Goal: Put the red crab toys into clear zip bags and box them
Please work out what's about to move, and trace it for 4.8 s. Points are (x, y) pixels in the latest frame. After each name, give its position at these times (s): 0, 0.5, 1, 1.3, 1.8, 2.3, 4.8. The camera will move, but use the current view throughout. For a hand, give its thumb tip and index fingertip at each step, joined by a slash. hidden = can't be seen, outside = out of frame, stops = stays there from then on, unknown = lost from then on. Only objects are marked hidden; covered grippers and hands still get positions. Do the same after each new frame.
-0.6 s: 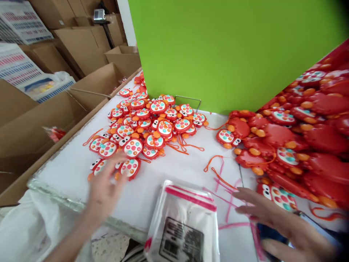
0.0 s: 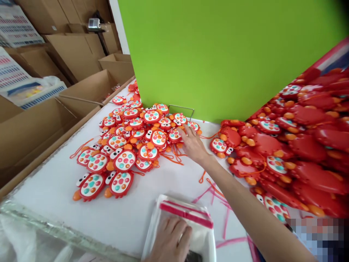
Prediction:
red crab toy: (176, 135) (195, 131) (214, 218) outside (189, 226) (193, 240) hidden
clear plastic bag: (183, 231) (183, 231) (183, 231) (183, 231) outside outside hidden
left hand: (184, 238)/(192, 232) (185, 237)/(191, 225) (178, 240)/(186, 223) (187, 240)/(193, 241) (182, 253)/(188, 257) (168, 220)/(169, 231) unknown
right hand: (186, 143)/(179, 130) (193, 136)/(193, 133) (220, 221)/(211, 205) outside/(214, 237) (202, 245)/(197, 213) (209, 251)/(199, 217) outside

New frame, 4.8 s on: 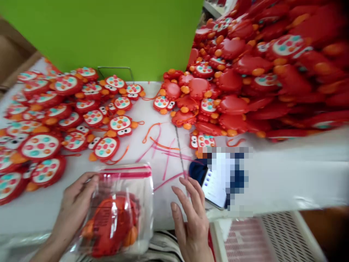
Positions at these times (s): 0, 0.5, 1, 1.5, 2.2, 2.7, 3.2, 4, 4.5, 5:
red crab toy: hidden (103, 229) (101, 235) (106, 232) (111, 227) (102, 230) (102, 230) (107, 230) stops
right hand: (177, 203)/(173, 189) (104, 206)/(106, 204) (102, 205)/(102, 192) (163, 182)/(169, 170) (209, 169)/(230, 169) (205, 169)/(231, 168) (205, 168)/(231, 168) (205, 170)/(232, 168) (204, 169)/(230, 166) (204, 169)/(232, 164)

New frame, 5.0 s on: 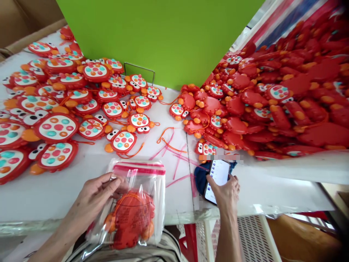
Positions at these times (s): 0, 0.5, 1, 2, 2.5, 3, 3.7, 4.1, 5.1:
red crab toy: (133, 218) (133, 218) (133, 217) (126, 221) (121, 224) (134, 201) (141, 197) (140, 200) (142, 198)
clear plastic bag: (131, 211) (132, 211) (132, 211) (126, 213) (118, 217) (129, 199) (136, 196) stops
smartphone: (218, 181) (217, 182) (218, 181) (216, 181) (216, 181) (216, 181) (219, 182) (238, 182) (240, 177)
dark blue cloth: (210, 178) (210, 178) (210, 178) hidden hidden hidden (216, 187) (232, 182) (232, 176)
left hand: (123, 178)/(126, 183) (123, 178)/(126, 183) (124, 179)/(127, 184) (120, 179)/(126, 188) (119, 181)/(121, 189) (114, 179)/(119, 182) (119, 179)/(122, 179) (119, 179)/(120, 180) (113, 174)/(114, 181)
right hand: (209, 174)/(229, 173) (208, 174)/(228, 172) (208, 172)/(228, 171) (161, 178)/(161, 173) (118, 174)/(118, 180) (204, 138)/(207, 126) (201, 181)/(232, 172) (223, 181)/(255, 177) (161, 169)/(159, 174)

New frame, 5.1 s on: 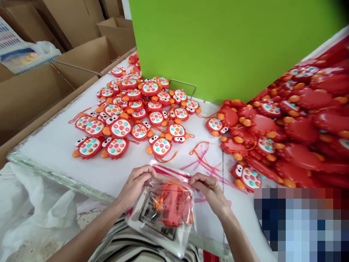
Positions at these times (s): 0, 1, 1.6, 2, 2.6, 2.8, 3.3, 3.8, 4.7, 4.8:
red crab toy: (161, 146) (158, 147) (199, 178) (191, 206) (177, 180) (177, 185) (179, 187) (167, 208) (161, 211) (159, 212)
clear plastic bag: hidden (166, 207) (166, 207) (166, 207) (168, 210) (166, 206) (166, 209) (168, 209) (161, 206) (159, 207)
left hand: (153, 174)/(153, 179) (151, 187)/(160, 182) (173, 194)/(177, 194) (168, 193)/(178, 183) (169, 194)/(172, 196) (158, 180)/(162, 178) (163, 178)/(159, 181) (163, 179)/(161, 182) (159, 174)/(164, 177) (158, 175)/(164, 178)
right hand: (194, 183)/(191, 187) (158, 153)/(150, 143) (203, 178)/(201, 169) (202, 211)/(201, 195) (183, 190)/(184, 171) (188, 191)/(188, 173) (190, 189)/(185, 172) (180, 194)/(179, 198) (166, 181)/(162, 181) (161, 176)/(157, 176)

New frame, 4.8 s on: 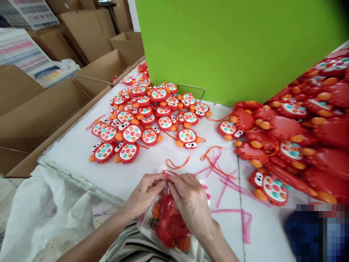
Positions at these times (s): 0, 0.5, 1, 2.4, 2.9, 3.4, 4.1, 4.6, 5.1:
red crab toy: (171, 221) (174, 220) (173, 222) (143, 179) hidden hidden hidden hidden hidden
clear plastic bag: (171, 215) (173, 215) (172, 216) (141, 178) hidden hidden hidden hidden hidden
red crab toy: (187, 136) (187, 136) (187, 136) (187, 136) (189, 134) (206, 156) (203, 189) (189, 189) (184, 204)
left hand: (169, 181)/(175, 185) (166, 184)/(171, 190) (163, 185)/(169, 189) (121, 164)/(112, 169) (180, 202)/(185, 198) (178, 200)/(184, 196) (180, 201)/(187, 199) (172, 201)/(179, 204) (168, 179)/(168, 187)
right hand: (172, 183)/(167, 182) (205, 175)/(201, 175) (194, 175)/(192, 175) (201, 164)/(195, 160) (187, 141)/(187, 129) (210, 152)/(213, 147) (210, 193)/(204, 182) (198, 198)/(198, 180) (198, 200)/(189, 185)

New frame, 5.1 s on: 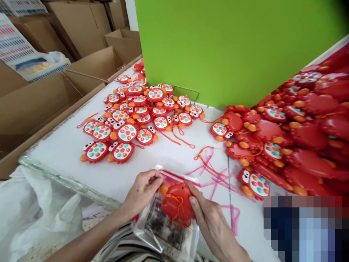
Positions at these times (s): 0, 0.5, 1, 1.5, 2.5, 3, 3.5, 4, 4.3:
red crab toy: (178, 202) (162, 228) (161, 225) (166, 212) (171, 211) (141, 185) (47, 106) hidden hidden
clear plastic bag: (168, 217) (165, 219) (164, 219) (165, 208) (169, 207) (139, 183) (47, 105) hidden hidden
red crab toy: (145, 136) (145, 136) (145, 136) (145, 136) (145, 136) (145, 136) (143, 137) (190, 147) (197, 167)
left hand: (164, 178)/(164, 186) (165, 176)/(164, 182) (163, 186)/(169, 189) (157, 177)/(156, 181) (154, 179)/(153, 182) (114, 165)/(105, 171) (157, 196)/(161, 187) (175, 202)/(176, 197) (173, 201)/(177, 200)
right hand: (192, 197)/(184, 183) (172, 202)/(170, 208) (165, 180)/(163, 184) (267, 190)/(262, 192) (189, 187)/(191, 193) (192, 178)/(188, 182) (145, 147)/(139, 129) (188, 149)/(188, 141) (204, 164)/(200, 157)

